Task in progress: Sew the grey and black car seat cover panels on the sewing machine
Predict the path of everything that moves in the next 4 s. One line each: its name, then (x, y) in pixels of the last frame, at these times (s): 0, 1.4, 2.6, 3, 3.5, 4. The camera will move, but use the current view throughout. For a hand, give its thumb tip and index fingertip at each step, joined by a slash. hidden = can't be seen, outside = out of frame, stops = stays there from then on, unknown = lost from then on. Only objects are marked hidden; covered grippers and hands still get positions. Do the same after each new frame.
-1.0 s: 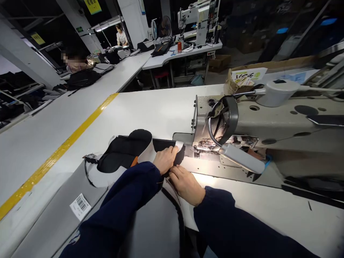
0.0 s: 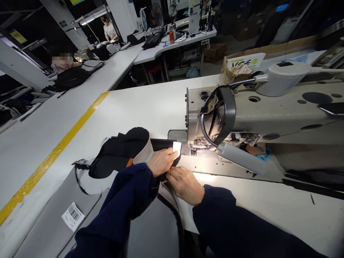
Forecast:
grey and black car seat cover: (106, 192) (118, 193) (135, 207) (137, 215) (137, 221) (138, 217)
left hand: (172, 158)/(178, 155) (186, 163)/(193, 158) (188, 167)/(189, 166) (188, 165)/(189, 164) (191, 169)/(191, 170) (193, 158)/(195, 160)
right hand: (171, 179)/(166, 178) (187, 185)/(184, 187) (199, 168)/(195, 171) (203, 188)/(192, 182) (205, 181)/(202, 182) (201, 164)/(198, 163)

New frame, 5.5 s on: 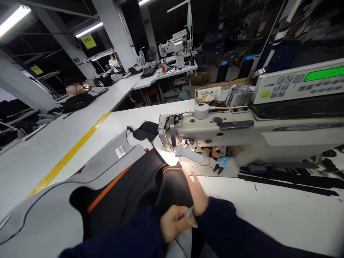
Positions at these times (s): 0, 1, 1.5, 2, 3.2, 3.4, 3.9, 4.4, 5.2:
grey and black car seat cover: (121, 190) (121, 182) (119, 188) (114, 166) (116, 166) (115, 167) stops
left hand: (197, 219)/(186, 226) (178, 165)/(175, 166) (152, 190)/(147, 190) (147, 161)/(152, 159) (175, 163)/(175, 164) (175, 160)/(175, 162) (175, 159)/(175, 160) (176, 158)/(175, 161) (163, 151)/(163, 154)

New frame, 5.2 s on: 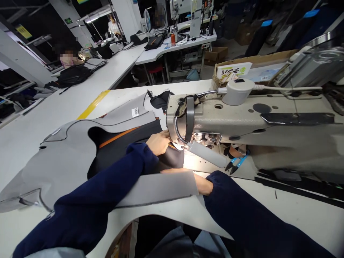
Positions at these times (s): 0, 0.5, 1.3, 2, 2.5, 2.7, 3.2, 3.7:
grey and black car seat cover: (106, 158) (107, 153) (105, 159) (105, 161) (105, 161) (105, 162) (104, 174) (105, 171)
left hand: (167, 142)/(166, 145) (172, 150)/(173, 150) (177, 150)/(176, 152) (176, 156)/(176, 159) (179, 158)/(179, 160) (178, 160)/(179, 160) (178, 163)/(178, 163) (178, 163)/(178, 162)
right hand: (174, 179)/(163, 173) (146, 216)/(144, 199) (142, 218)/(146, 195) (139, 220)/(147, 196) (153, 201)/(153, 204) (159, 199)/(159, 204) (165, 201)/(163, 202) unknown

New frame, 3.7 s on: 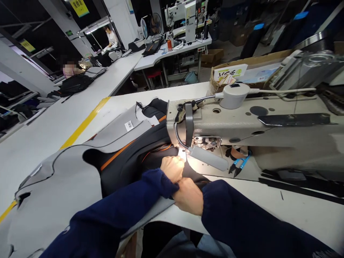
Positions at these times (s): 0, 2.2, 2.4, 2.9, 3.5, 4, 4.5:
grey and black car seat cover: (109, 178) (105, 170) (106, 167) stops
left hand: (181, 167)/(180, 166) (178, 163)/(184, 161) (174, 164)/(180, 158) (183, 167)/(181, 168) (181, 164)/(180, 165) (181, 164)/(181, 165) (183, 161)/(182, 163)

